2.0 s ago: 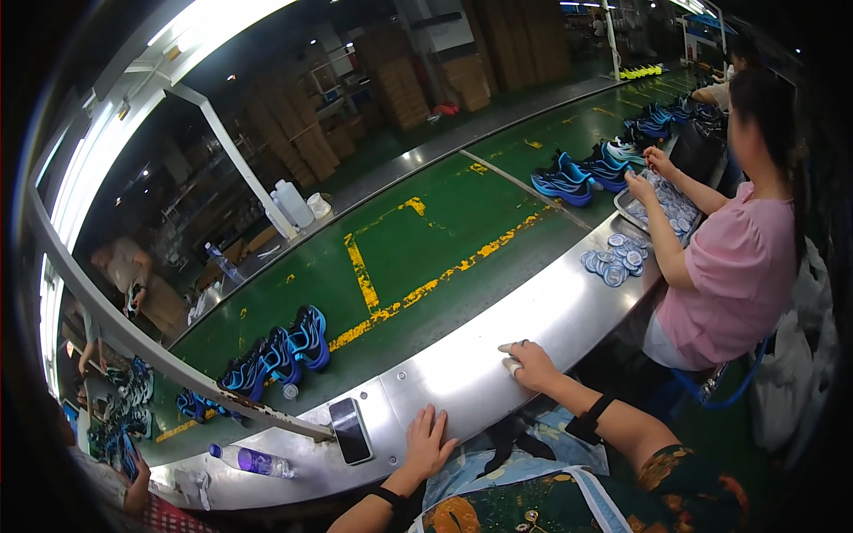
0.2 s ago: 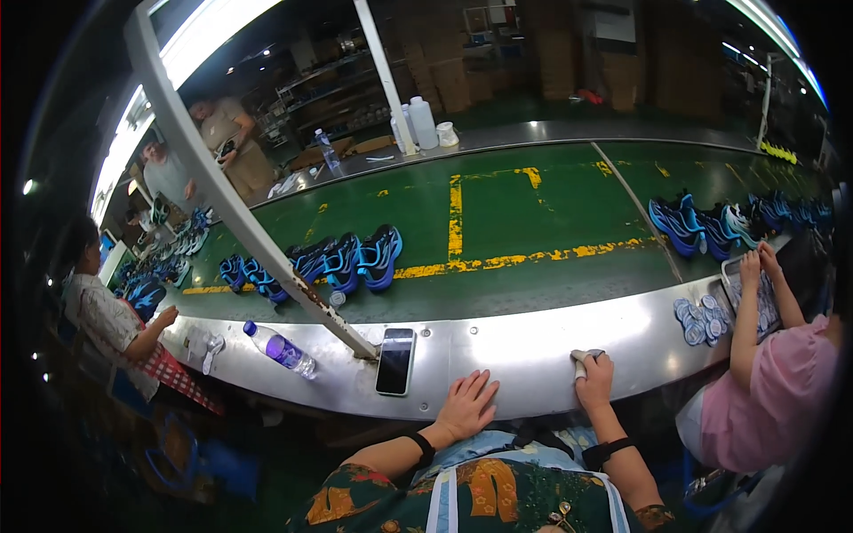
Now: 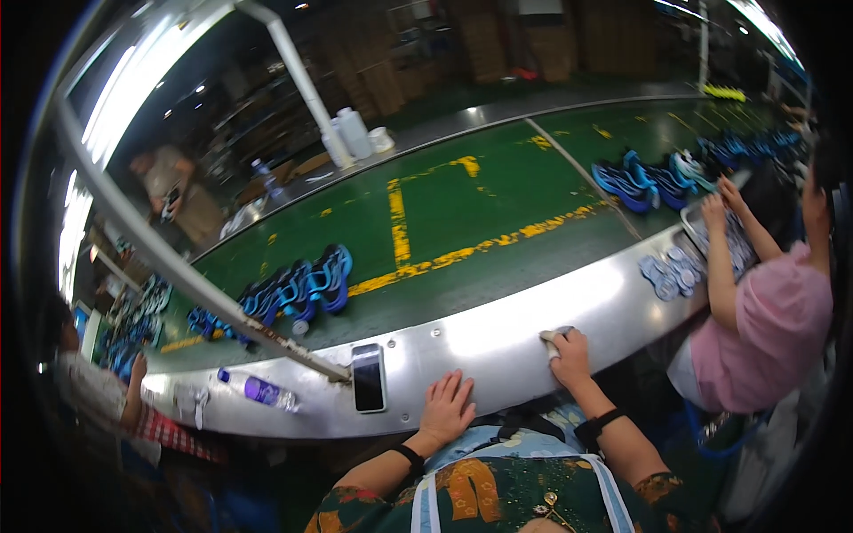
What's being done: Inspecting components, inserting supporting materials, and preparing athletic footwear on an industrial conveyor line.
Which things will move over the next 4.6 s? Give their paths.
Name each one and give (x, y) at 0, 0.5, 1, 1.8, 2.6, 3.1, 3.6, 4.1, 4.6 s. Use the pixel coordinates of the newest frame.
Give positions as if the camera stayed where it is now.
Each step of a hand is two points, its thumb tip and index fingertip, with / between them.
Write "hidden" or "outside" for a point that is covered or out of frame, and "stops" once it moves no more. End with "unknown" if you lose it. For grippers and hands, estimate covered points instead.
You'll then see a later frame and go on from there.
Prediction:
black and blue sneaker: (624, 184) (624, 184) (624, 184) (624, 184) (624, 184) (624, 184) (624, 184) (624, 184) (627, 165)
black and blue sneaker: (665, 183) (665, 183) (665, 183) (665, 183) (665, 183) (665, 183) (665, 183) (665, 183) (679, 163)
left hand: (472, 407)/(470, 381) (474, 409)/(472, 382) (483, 406)/(480, 378) (493, 403)/(490, 376) unknown
right hand: (554, 351)/(545, 337) (556, 350)/(548, 338) (565, 344)/(554, 333) (575, 341)/(565, 329) (583, 335)/(573, 323) (588, 333)/(579, 321) (597, 330)/(587, 315) (600, 325)/(592, 310) (646, 190)/(650, 164)

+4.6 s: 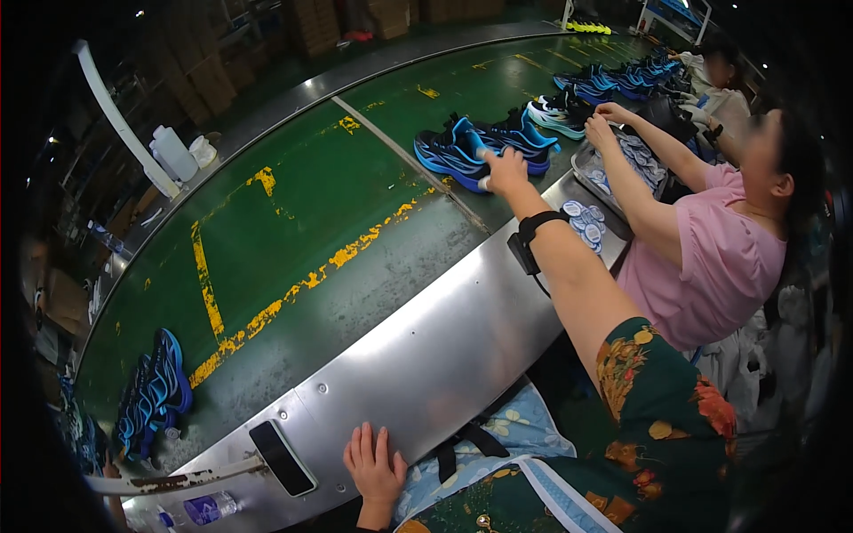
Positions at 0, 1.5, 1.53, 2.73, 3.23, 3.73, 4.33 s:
black and blue sneaker: (452, 156) (336, 426) (336, 426) (336, 426) (350, 413) stops
black and blue sneaker: (520, 141) (399, 431) (400, 425) (419, 409) (431, 424) stops
left hand: (395, 458)/(380, 434) (407, 478)/(406, 471) (424, 474)/(422, 468) (416, 450)/(430, 453) (326, 421)/(334, 420) (351, 430)/(368, 427) (396, 448)/(381, 441)
right hand: (480, 181)/(482, 150) (434, 424)/(389, 407) (428, 411)/(372, 387) (427, 419)/(407, 400) (373, 403)/(333, 411) (354, 408)/(338, 390) (354, 409)/(346, 393)

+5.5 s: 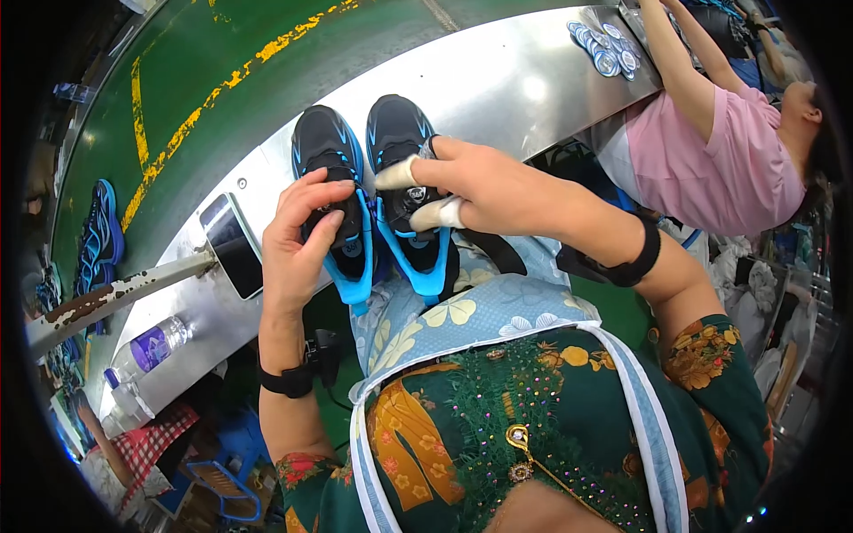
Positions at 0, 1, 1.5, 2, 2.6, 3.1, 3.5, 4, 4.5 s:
black and blue sneaker: (332, 197) (353, 185) (367, 182) (380, 179) (380, 179) (380, 179) (403, 180) (405, 173) (412, 172)
black and blue sneaker: (407, 191) (427, 181) (443, 177) (457, 167) (471, 164) (490, 164) stops
left hand: (338, 220)/(342, 190) (370, 207)/(366, 174) (372, 198)/(368, 156) (455, 223)/(483, 225) (467, 205)/(490, 214) (409, 210)/(395, 191) (415, 193)/(401, 150) (429, 194)/(424, 150) (432, 199)/(429, 157)
right hand: (415, 216)/(407, 178) (435, 226)/(439, 189) (448, 208)/(437, 168) (469, 211)/(450, 180) (504, 178)/(486, 158) (495, 135)/(468, 107) (421, 139)/(381, 123) (419, 134)/(382, 118) (428, 120)/(398, 104)

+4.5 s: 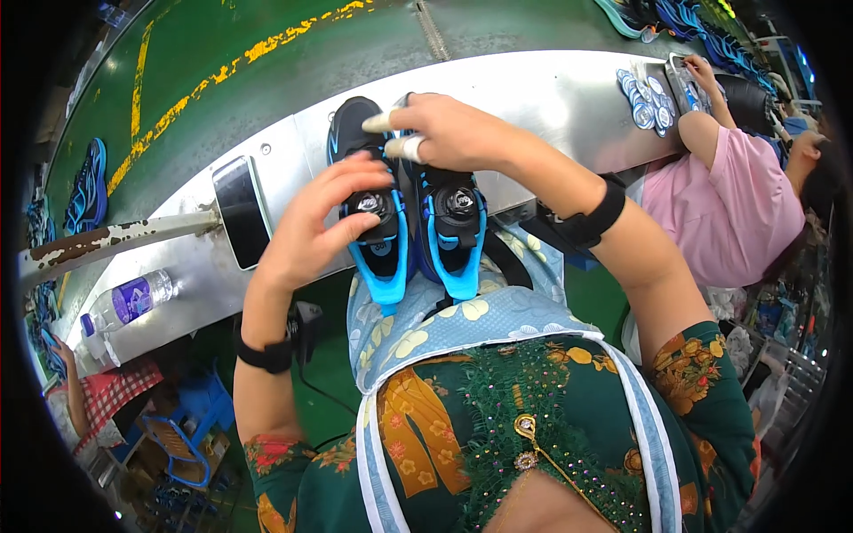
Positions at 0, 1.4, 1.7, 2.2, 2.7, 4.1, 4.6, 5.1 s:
black and blue sneaker: (369, 197) (209, 51) stops
black, white and mint sneaker: (626, 19) (611, 2) (610, 0) (479, 74) (463, 175) (458, 156) (414, 115) (414, 115)
black, white and mint sneaker: hidden outside outside (522, 87) (540, 71) (535, 95) (522, 147) (524, 152)
left hand: (378, 229)/(385, 187) (476, 232)/(480, 176) (487, 226)/(491, 171) (453, 146)/(409, 109) (419, 177)/(424, 160) (441, 226)/(443, 203) (489, 163)/(478, 134) (490, 132)/(484, 136)
right hand: (396, 147)/(371, 126) (650, 41)/(639, 23) (640, 32)/(627, 18) (513, 188)/(493, 148) (507, 156)/(482, 116) (572, 155)/(557, 121) (576, 202)/(561, 189) (547, 174)/(520, 136)

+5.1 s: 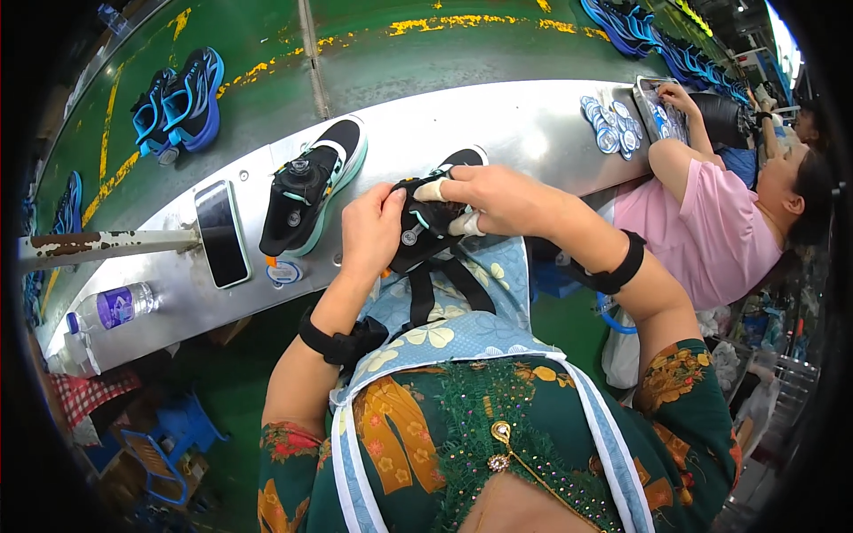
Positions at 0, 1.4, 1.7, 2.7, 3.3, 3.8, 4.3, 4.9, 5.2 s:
black, white and mint sneaker: (313, 187) (313, 187) (353, 203) (391, 220) (400, 209) (400, 209) (400, 209) (413, 227) (410, 223)
black, white and mint sneaker: (429, 213) (436, 202) (438, 199) (447, 201) (455, 196) (461, 199) (465, 194) (479, 206) (479, 206)
left hand: (399, 193)/(397, 195) (407, 213)/(410, 215) (369, 266)/(360, 264) (406, 242)/(402, 216) (430, 229)/(444, 236) (464, 211)/(477, 216) (478, 213)/(493, 219) (428, 236)/(431, 200) (428, 246)/(438, 204)
right hand: (457, 233)/(426, 196) (441, 188)/(441, 165) (454, 200)/(439, 172) (445, 203)/(447, 180) (469, 189)/(453, 165) (469, 208)/(452, 189) (484, 196)/(469, 175) (430, 184)/(412, 166) (433, 185)/(411, 165)

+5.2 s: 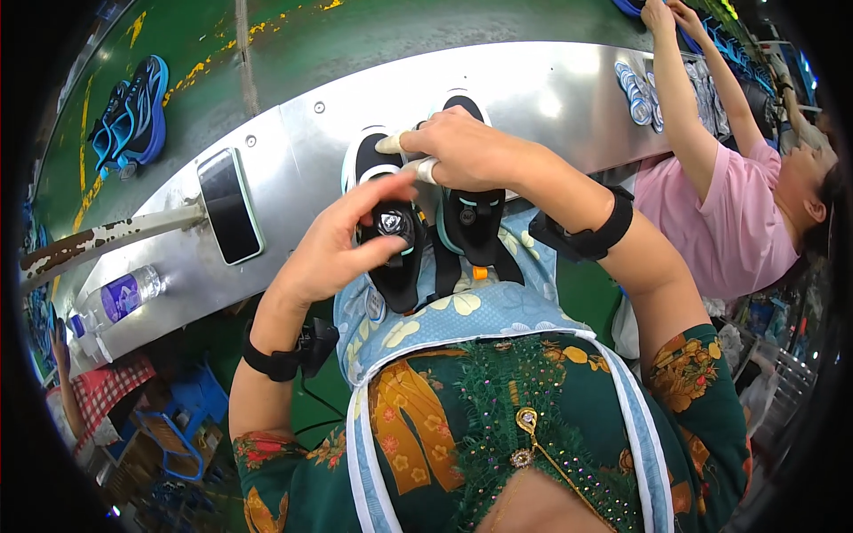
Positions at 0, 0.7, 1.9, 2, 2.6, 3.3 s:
black, white and mint sneaker: (385, 219) (378, 207) (380, 201) (379, 203) (382, 190) (385, 189)
black, white and mint sneaker: (471, 193) (471, 193) (471, 193) (471, 193) (471, 165) (470, 156)
left hand: (402, 249)/(415, 198) (388, 241)/(397, 180) (389, 220)/(380, 194) (387, 223)/(385, 193) (357, 242)/(370, 231) (386, 244)/(396, 235)
right hand: (414, 170)/(388, 147) (420, 176)/(376, 140) (418, 169)/(377, 136) (418, 168)/(377, 135) (479, 166)/(455, 130) (393, 203)/(374, 187)

